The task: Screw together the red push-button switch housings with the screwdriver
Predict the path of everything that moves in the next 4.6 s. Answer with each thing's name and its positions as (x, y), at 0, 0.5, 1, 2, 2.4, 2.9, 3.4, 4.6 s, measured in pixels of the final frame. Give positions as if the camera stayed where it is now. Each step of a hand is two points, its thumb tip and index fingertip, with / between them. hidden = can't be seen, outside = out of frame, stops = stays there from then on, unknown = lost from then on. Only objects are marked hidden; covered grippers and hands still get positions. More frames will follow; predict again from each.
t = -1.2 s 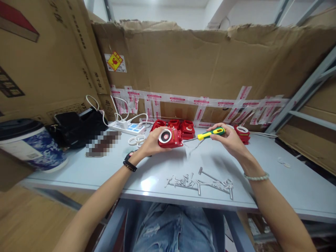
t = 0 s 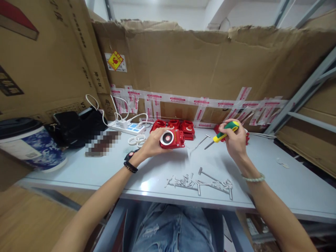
red push-button switch housing: (172, 139) (177, 141) (178, 142) (172, 141) (174, 143) (174, 143) (176, 146) (181, 155)
green and yellow screwdriver: (221, 136) (201, 144) (199, 148) (209, 141) (220, 163) (217, 172) (221, 165) (198, 142)
thin gray plastic sprue: (199, 145) hidden hidden (201, 145) (208, 163) (203, 172) hidden hidden
left hand: (173, 150)/(172, 131) (177, 150)/(176, 133) (178, 151)/(177, 133) (174, 153)/(172, 133) (175, 155)/(173, 136) (175, 155)/(173, 136) (176, 158)/(176, 139) (184, 164)/(184, 144)
right hand: (221, 129)/(226, 123) (191, 146)/(192, 149) (194, 148)/(192, 148) (210, 146)/(208, 145) (221, 168)/(219, 167) (211, 177)/(214, 175) (211, 167)/(214, 167) (198, 123)/(201, 131)

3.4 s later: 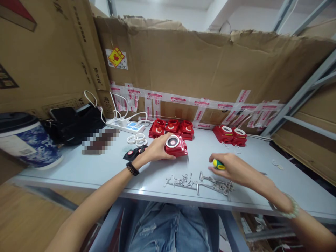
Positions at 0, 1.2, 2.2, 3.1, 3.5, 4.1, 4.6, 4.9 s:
red push-button switch housing: (176, 146) (181, 154) stops
green and yellow screwdriver: (220, 165) (199, 142) (198, 139) (197, 141) (196, 139) (197, 139) (195, 138) (195, 137)
left hand: (176, 158)/(177, 139) (183, 164)/(184, 144) stops
right hand: (211, 167)/(214, 168) (200, 124)/(202, 132) (194, 132)/(204, 131) (192, 130)/(197, 131) (193, 129)/(199, 130) (191, 133)/(196, 127) (195, 132)/(193, 132) (192, 130)/(192, 130)

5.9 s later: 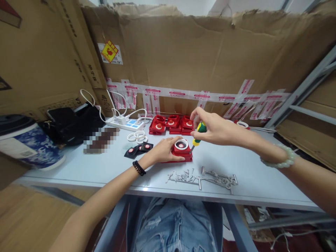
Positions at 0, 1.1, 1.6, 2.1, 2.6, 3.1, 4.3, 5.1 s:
green and yellow screwdriver: (198, 137) (204, 136) (206, 140) (197, 128) (195, 127) stops
left hand: (185, 160)/(185, 139) (184, 160)/(184, 135) (193, 171)/(189, 166) (184, 156)/(184, 141) stops
right hand: (194, 132)/(193, 121) (201, 128)/(199, 122) (204, 131)/(200, 125) (196, 120)/(196, 116) (189, 115)/(198, 115) (194, 126)/(193, 120) (192, 129)/(189, 122) (192, 124)/(191, 119)

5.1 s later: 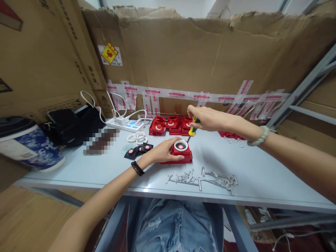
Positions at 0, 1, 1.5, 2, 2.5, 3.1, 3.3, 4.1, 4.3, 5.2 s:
green and yellow screwdriver: (193, 129) (193, 127) (194, 128) (193, 127) (191, 127) (191, 126) (190, 126) (197, 136) (195, 138) (200, 144)
right hand: (191, 125)/(190, 119) (192, 123)/(193, 123) (192, 121)/(189, 114) (192, 125)/(188, 116) (189, 123)/(189, 119) (191, 125)/(187, 117) (189, 123)/(190, 119) (190, 144)/(187, 141) (189, 145)/(187, 143) (197, 152)/(198, 154)

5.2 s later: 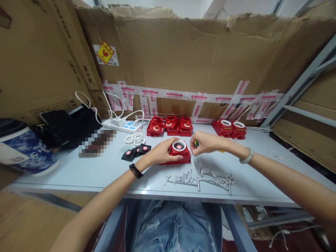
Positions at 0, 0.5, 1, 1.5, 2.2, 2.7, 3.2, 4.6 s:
green and yellow screwdriver: (198, 144) (202, 149) (215, 137) (199, 132) (193, 136) stops
left hand: (182, 157)/(182, 142) (177, 156)/(180, 136) (181, 147)/(179, 134) (183, 158)/(188, 135) (184, 159)/(183, 137) stops
right hand: (196, 153)/(196, 154) (197, 154)/(195, 156) (202, 115)/(200, 115) (201, 113)/(201, 111) (186, 124)/(196, 128) (188, 134)/(193, 134) (189, 134)/(194, 135) (192, 136)/(188, 129)

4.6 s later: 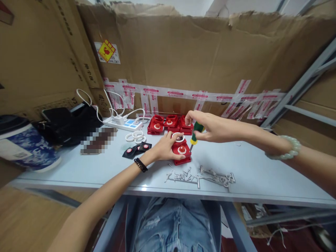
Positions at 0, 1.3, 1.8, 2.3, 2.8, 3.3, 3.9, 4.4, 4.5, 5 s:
left hand: (184, 158)/(183, 136) (184, 158)/(183, 135) (184, 158)/(183, 136) (184, 158)/(184, 135) (184, 158)/(184, 135) (192, 162)/(191, 148) (174, 157)/(184, 139) (179, 152)/(179, 136) (179, 153)/(178, 136) (182, 154)/(182, 139)
right hand: (193, 135)/(189, 128) (196, 129)/(189, 123) (196, 133)/(196, 127) (197, 127)/(195, 125) (194, 129)/(192, 122) (200, 130)/(198, 124) (195, 130)/(192, 125) (189, 130)/(188, 126) (191, 128)/(190, 124) (194, 127)/(193, 122)

